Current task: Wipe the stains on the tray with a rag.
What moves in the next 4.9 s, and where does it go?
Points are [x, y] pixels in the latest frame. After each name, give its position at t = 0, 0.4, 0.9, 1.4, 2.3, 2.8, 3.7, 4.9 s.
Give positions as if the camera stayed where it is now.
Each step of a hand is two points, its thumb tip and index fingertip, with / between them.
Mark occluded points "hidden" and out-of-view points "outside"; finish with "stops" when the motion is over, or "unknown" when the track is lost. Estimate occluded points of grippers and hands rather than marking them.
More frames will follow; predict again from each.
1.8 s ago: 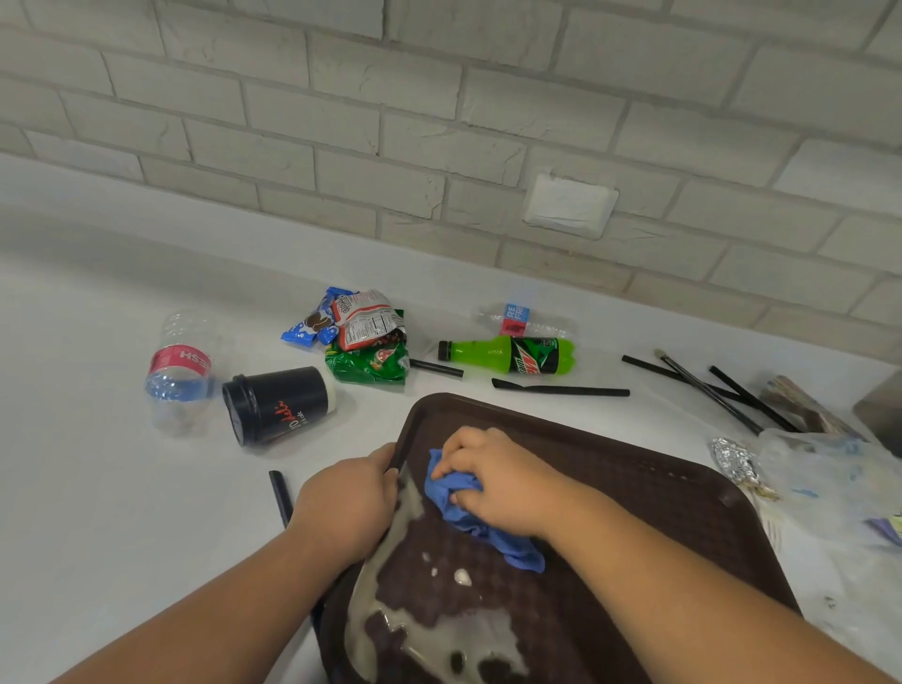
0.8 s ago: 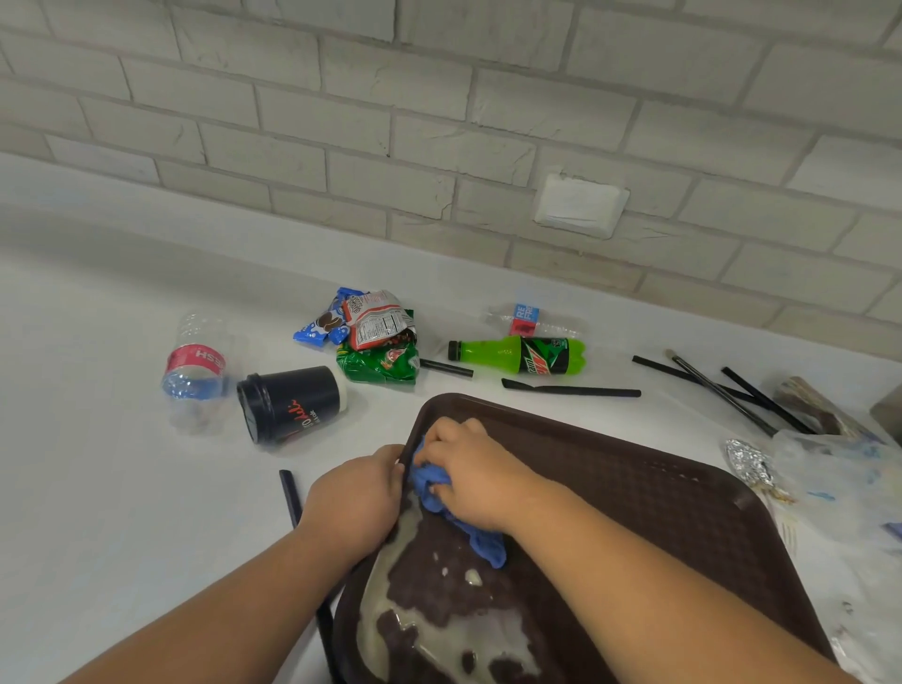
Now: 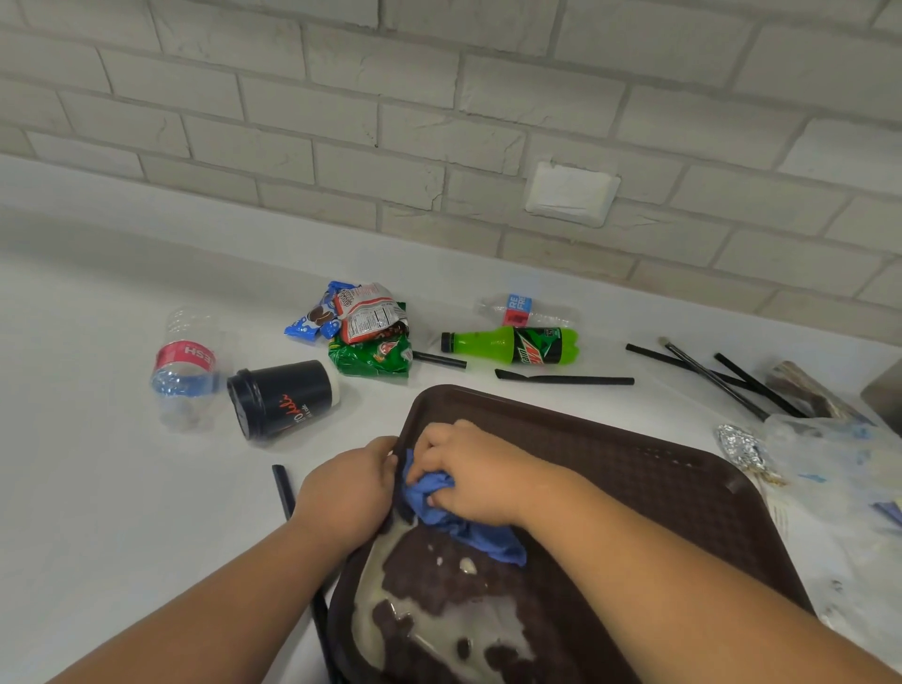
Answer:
blue rag: [451, 519] [435, 542] [499, 559] [428, 549] [536, 600] [570, 662] outside [466, 638]
right hand: [428, 499]/[400, 482] [428, 534]/[396, 521] [488, 543]/[450, 545] [432, 545]/[395, 531] [541, 606]/[501, 598] [565, 659]/[520, 643] outside/[482, 673] [460, 631]/[426, 622]

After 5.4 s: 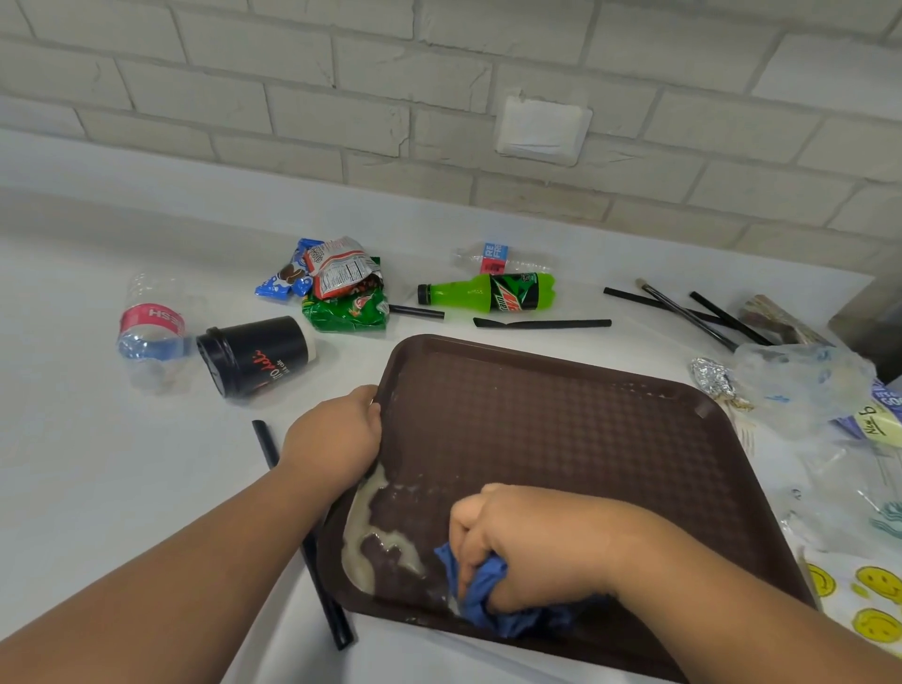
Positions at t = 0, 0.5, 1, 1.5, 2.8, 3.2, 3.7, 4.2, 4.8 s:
blue rag: [490, 594] [504, 482] [473, 522] [443, 551] [433, 510] [422, 485] [441, 420] [442, 448] [449, 449]
right hand: [479, 587]/[444, 588] [515, 462]/[496, 444] [443, 550]/[419, 493] [438, 554]/[407, 557] [412, 491]/[390, 495] [391, 451]/[372, 448] [415, 375]/[404, 373] [409, 415]/[388, 411] [428, 407]/[392, 406]

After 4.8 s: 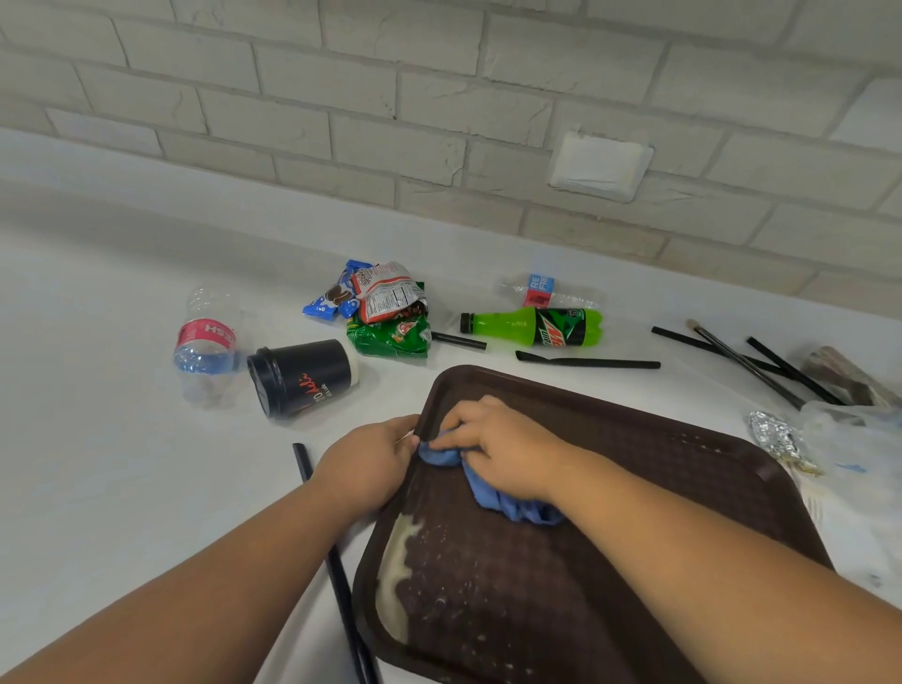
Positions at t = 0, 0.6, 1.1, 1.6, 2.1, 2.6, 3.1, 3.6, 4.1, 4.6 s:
blue rag: [486, 489] [445, 538] [450, 567] [451, 602] [457, 629] [465, 648] [504, 455] [454, 524] [469, 609] outside
right hand: [467, 443]/[431, 438] [438, 519]/[410, 515] [425, 520]/[398, 527] [418, 550]/[387, 562] [429, 578]/[397, 605] [443, 606]/[406, 631] [512, 412]/[525, 403] [430, 556]/[406, 507] [456, 631]/[404, 588] [569, 681]/[507, 678]

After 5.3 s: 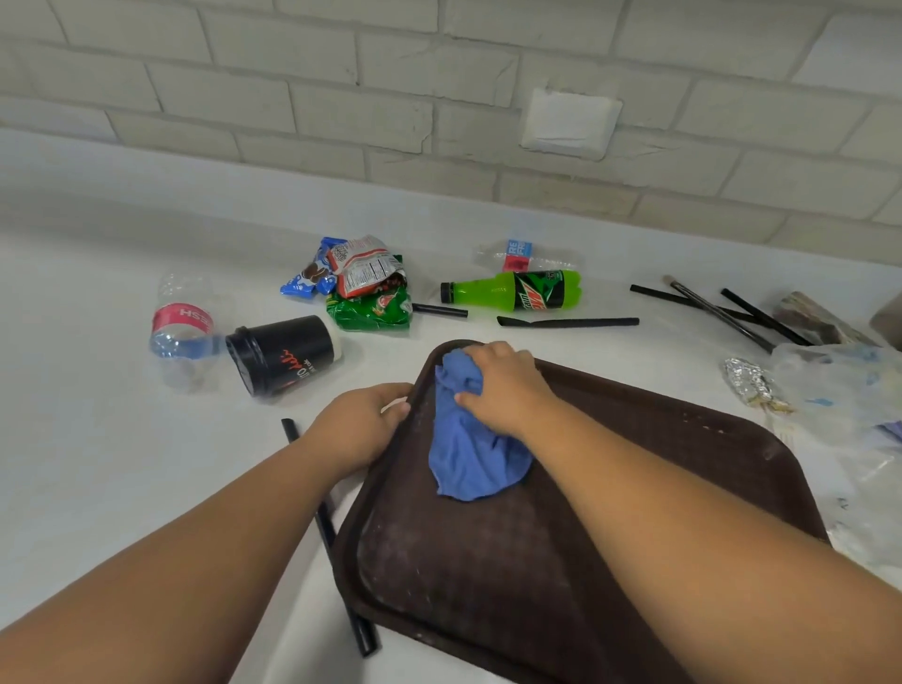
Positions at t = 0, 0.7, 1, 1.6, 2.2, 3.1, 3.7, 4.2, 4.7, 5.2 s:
blue rag: [472, 437] [446, 499] [484, 445] [427, 589] [457, 572] [675, 465] [657, 454] [501, 431] [656, 390] [633, 432]
right hand: [458, 390]/[466, 348] [443, 475]/[403, 441] [468, 393]/[460, 351] [435, 579]/[372, 566] [448, 553]/[384, 525] [665, 424]/[691, 402] [666, 422]/[713, 403] [519, 394]/[522, 351] [654, 352]/[636, 306] [649, 389]/[685, 399]

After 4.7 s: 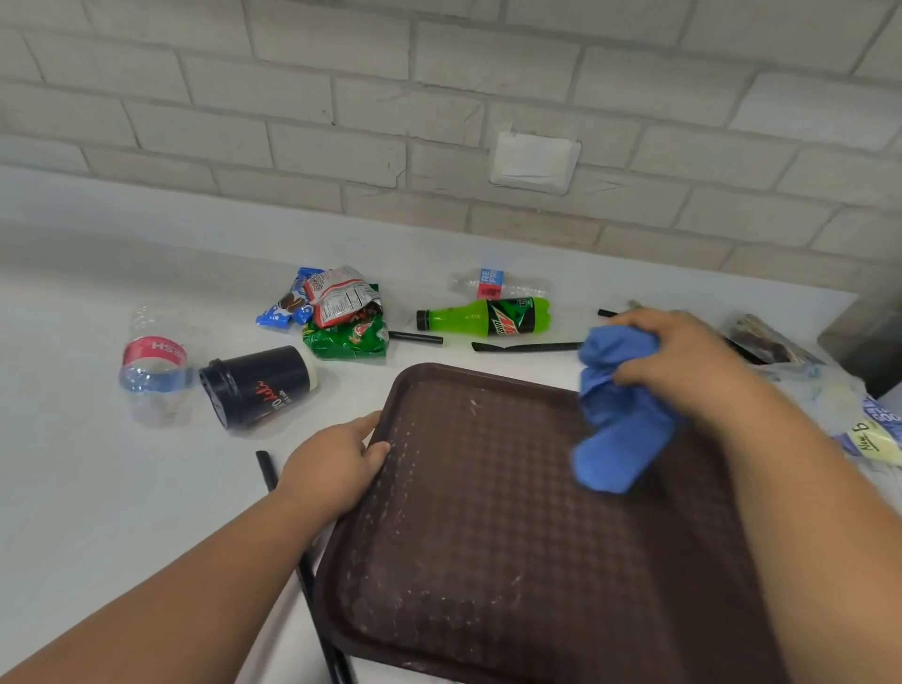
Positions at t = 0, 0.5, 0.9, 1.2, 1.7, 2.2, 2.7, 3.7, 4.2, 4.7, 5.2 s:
blue rag: [620, 412] [603, 452] [565, 430] [471, 438] [516, 445] [425, 440] [590, 419] [460, 410] [414, 410] [396, 441] [395, 475]
left hand: [386, 432]/[393, 397] [386, 433]/[395, 398] [384, 433]/[389, 396] [382, 431]/[388, 396] [382, 432]/[392, 398] [381, 435]/[391, 404] [382, 432]/[389, 402] [381, 435]/[391, 405] [382, 436]/[391, 405] [371, 424]/[385, 413] [362, 437]/[380, 426]
right hand: [616, 376]/[598, 332] [615, 410]/[651, 419] [523, 420]/[544, 396] [475, 422]/[470, 371] [503, 408]/[520, 382] [417, 402]/[412, 374] [608, 383]/[614, 354] [472, 386]/[471, 353] [433, 384]/[419, 350] [404, 417]/[390, 384] [391, 462]/[380, 410]

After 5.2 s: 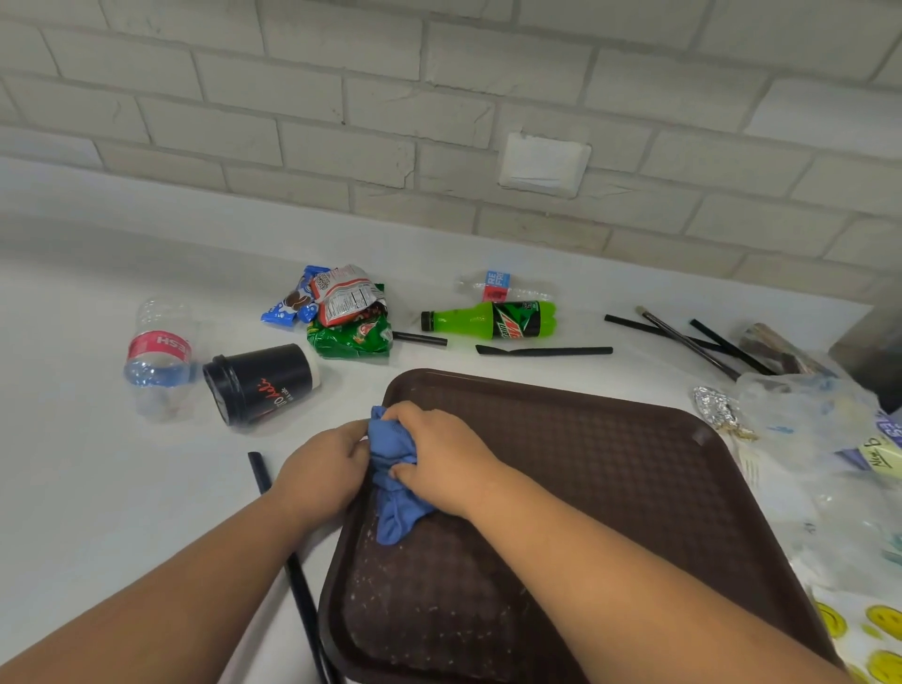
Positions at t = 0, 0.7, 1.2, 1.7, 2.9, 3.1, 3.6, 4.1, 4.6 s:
blue rag: [395, 477] [397, 511] [394, 593] outside outside [697, 649] [632, 681] outside [604, 648]
brown plastic tray: [561, 525] [561, 529] [566, 529] [562, 527] [547, 536] [546, 535] [545, 540] stops
left hand: [363, 437]/[381, 427] [380, 428]/[378, 437] [378, 420]/[374, 433] [379, 415]/[372, 411] stops
right hand: [391, 463]/[381, 411] [397, 490]/[376, 438] [399, 578]/[357, 537] outside/[362, 665] outside [695, 617]/[635, 585] outside/[577, 667] outside [579, 633]/[546, 622]

